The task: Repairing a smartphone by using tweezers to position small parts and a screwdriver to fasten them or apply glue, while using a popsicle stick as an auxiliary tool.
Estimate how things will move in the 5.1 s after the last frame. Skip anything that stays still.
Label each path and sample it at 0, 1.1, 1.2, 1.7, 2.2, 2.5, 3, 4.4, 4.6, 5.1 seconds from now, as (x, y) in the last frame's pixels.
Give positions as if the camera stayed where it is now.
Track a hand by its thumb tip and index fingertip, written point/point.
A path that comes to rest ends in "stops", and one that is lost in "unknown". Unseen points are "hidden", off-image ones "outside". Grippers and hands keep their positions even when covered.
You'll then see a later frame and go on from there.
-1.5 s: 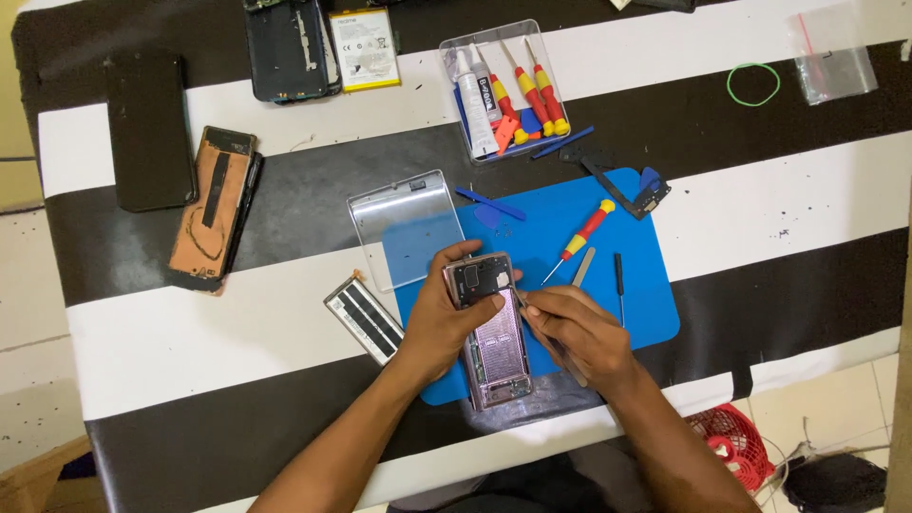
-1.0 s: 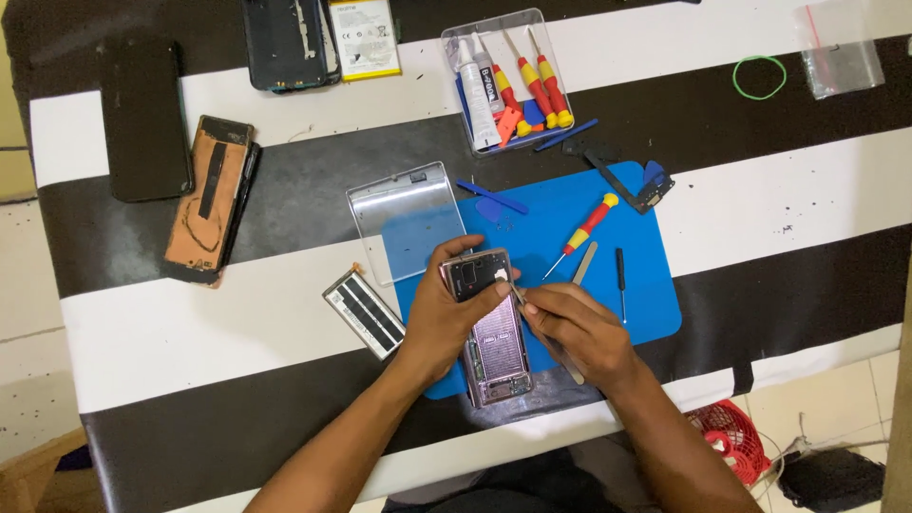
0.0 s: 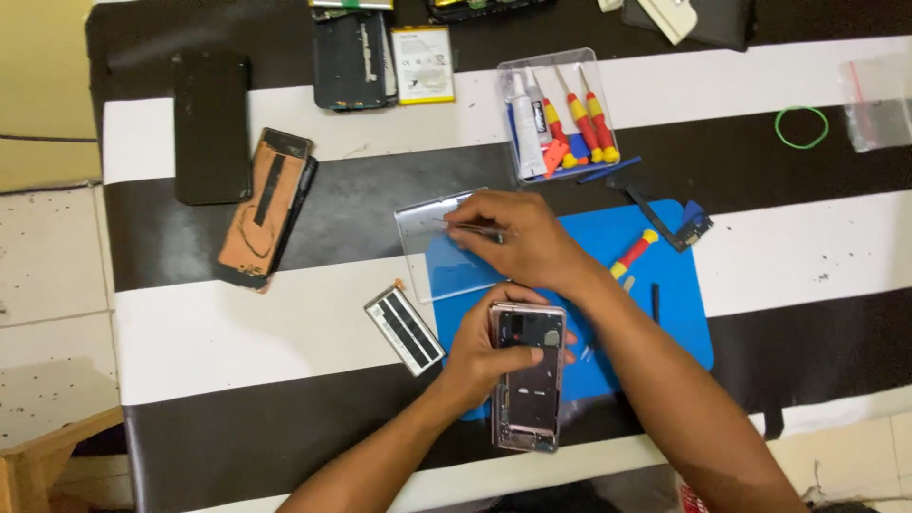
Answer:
opened pink smartphone chassis: (527, 378) (525, 368) (525, 369) (531, 363) stops
silver metal tweezers: (477, 229) (459, 215) (473, 212) (634, 336) (631, 341) (627, 341) (625, 346) (640, 333) stops
left hand: (564, 365)/(559, 308) (546, 357)/(558, 301) (542, 358)/(557, 302) (553, 338)/(557, 288) (563, 340)/(552, 289) (559, 334)/(546, 284) (558, 330)/(546, 285) (550, 326)/(536, 285) (551, 325)/(536, 287) (552, 328)/(536, 279)
right hand: (454, 233)/(447, 223) (446, 221)/(433, 217) (451, 219)/(441, 214) (590, 329)/(589, 322) (587, 333)/(587, 327) (586, 334)/(584, 326) (583, 336)/(582, 333) (602, 329)/(599, 315) stops

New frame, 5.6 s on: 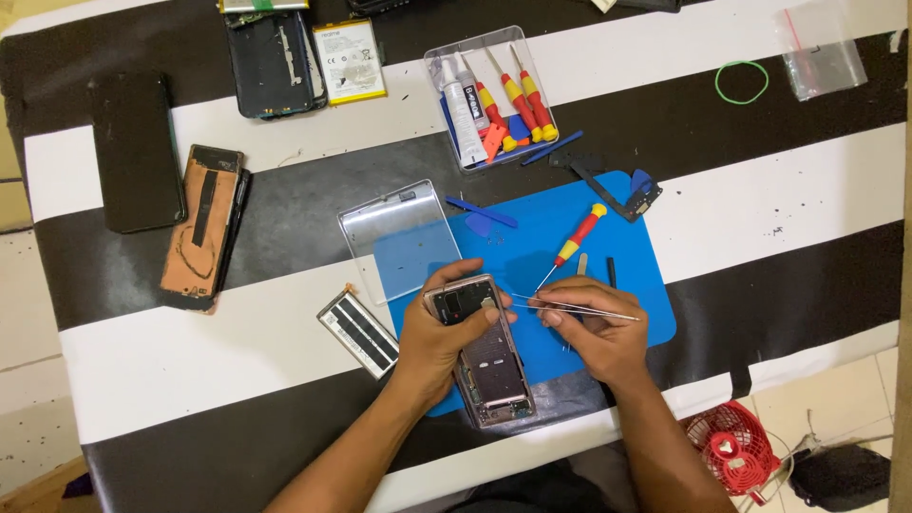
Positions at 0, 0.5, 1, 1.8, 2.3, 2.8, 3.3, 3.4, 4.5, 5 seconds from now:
opened pink smartphone chassis: (483, 351) (482, 350) (482, 351) (478, 356) (478, 355) (481, 355) (481, 356) (483, 356) (502, 347) (502, 346)
silver metal tweezers: (574, 308) (574, 315) (563, 314) (590, 301) (541, 271) (536, 280) stops
red and yellow screwdriver: (571, 247) (571, 247) (571, 247) (571, 247) (571, 247) (571, 247) (578, 248) (595, 237) (580, 286) (582, 279)
left hand: (497, 315)/(480, 263) (497, 314)/(483, 263) (497, 317)/(483, 266) (497, 320)/(473, 254) (501, 319)/(482, 258) (502, 314)/(483, 260) (492, 320)/(493, 264) (496, 320)/(500, 263) (521, 299)/(498, 262) (525, 304)/(497, 260)
right hand: (549, 308)/(545, 296) (539, 313)/(534, 308) (531, 315)/(523, 307) (561, 302)/(553, 293) (542, 289)/(551, 300) (578, 290)/(590, 293) (579, 231)/(604, 195) (607, 230)/(633, 186) (568, 294)/(646, 251) (570, 284)/(648, 248)

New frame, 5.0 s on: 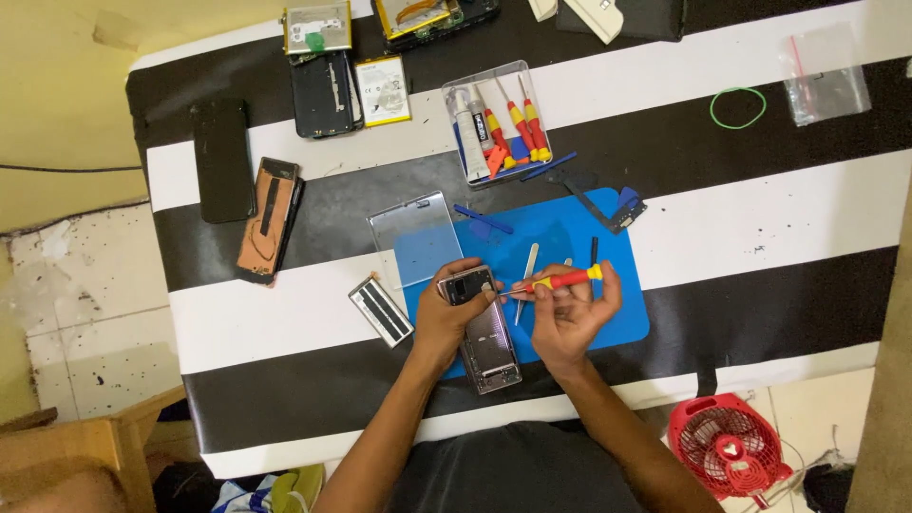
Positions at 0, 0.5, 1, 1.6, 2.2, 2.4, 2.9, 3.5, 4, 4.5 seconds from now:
red and yellow screwdriver: (553, 282) (543, 281) (544, 278) (546, 283) (543, 285) (540, 289) (519, 296) (535, 276) (532, 281) (524, 290)
right hand: (543, 286)/(607, 260) (538, 285)/(597, 260) (537, 281)/(595, 255) (537, 284)/(597, 260) (535, 286)/(595, 265) (531, 292)/(591, 274) (504, 307)/(537, 289) (533, 278)/(577, 252) (531, 281)/(581, 260) (523, 295)/(564, 281)

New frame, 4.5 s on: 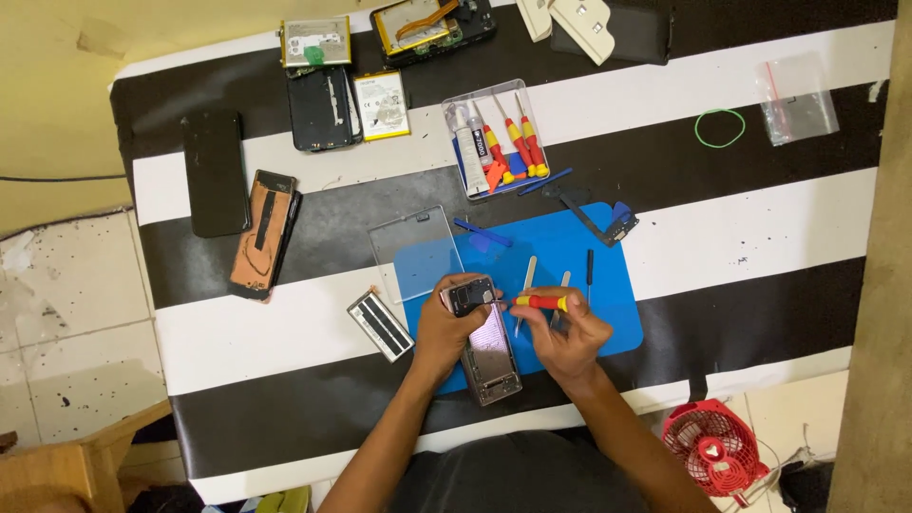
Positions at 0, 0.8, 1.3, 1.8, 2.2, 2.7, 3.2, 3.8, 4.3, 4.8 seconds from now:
red and yellow screwdriver: (532, 302) (521, 297) (519, 299) (526, 309) (528, 302) (517, 307) (518, 308) (525, 313) (517, 326) (512, 325)
right hand: (528, 306)/(571, 293) (513, 306)/(544, 287) (517, 302)/(520, 292) (533, 313)/(535, 308) (534, 304)/(552, 293) (516, 315)/(518, 304) (523, 308)/(530, 302) (527, 316)/(533, 304) (518, 326)/(519, 313) (515, 318)/(513, 312)

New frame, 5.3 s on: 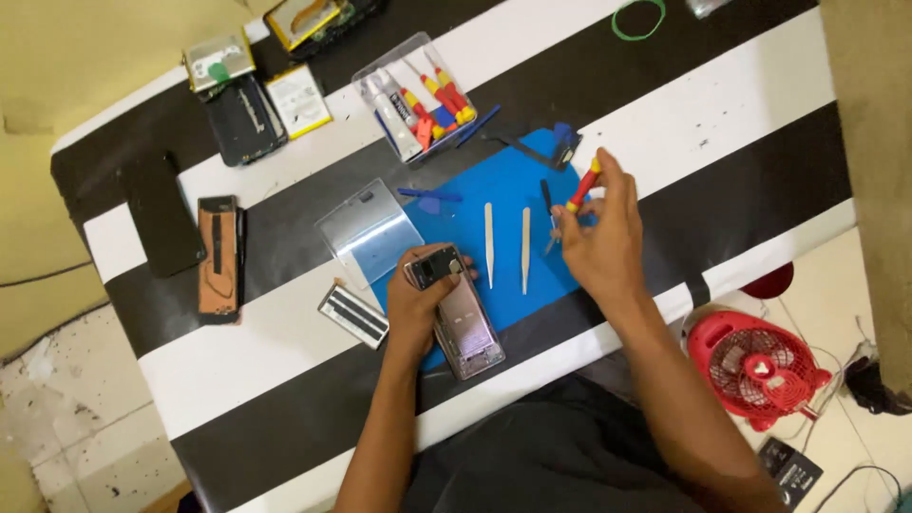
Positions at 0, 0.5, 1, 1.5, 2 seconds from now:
black smartphone with working screen: hidden hidden (681, 433) (681, 424) (683, 415)
right hand: (562, 209)/(605, 156) (598, 228)/(622, 206) (698, 456)/(713, 450) (679, 455)/(698, 448) (700, 445)/(700, 430)

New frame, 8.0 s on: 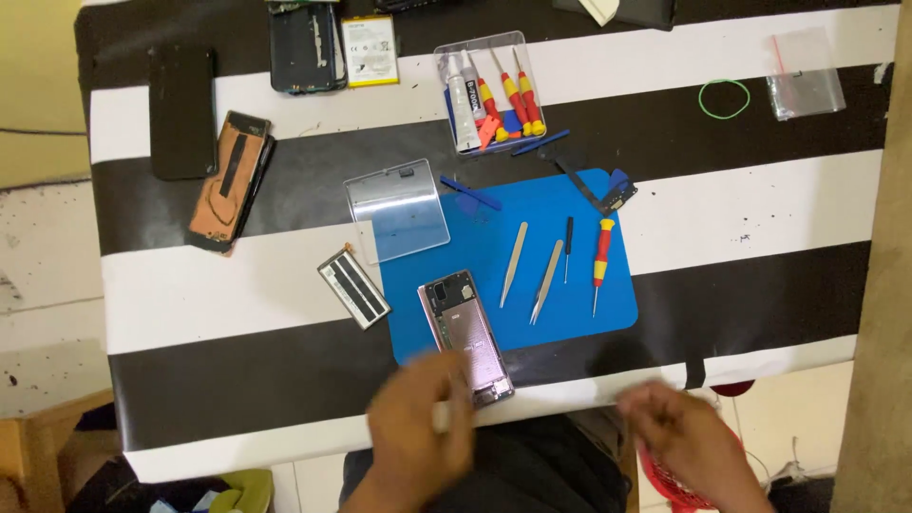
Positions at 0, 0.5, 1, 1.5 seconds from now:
opened pink smartphone chassis: (465, 339) (470, 344) (477, 336) (484, 336)
left hand: (468, 411)/(466, 394) (464, 334)/(427, 313) (485, 312)/(422, 282) (498, 315)/(462, 266)
right hand: (634, 412)/(619, 410) (566, 247)/(586, 231) (581, 238)/(593, 204) (603, 267)/(634, 222)

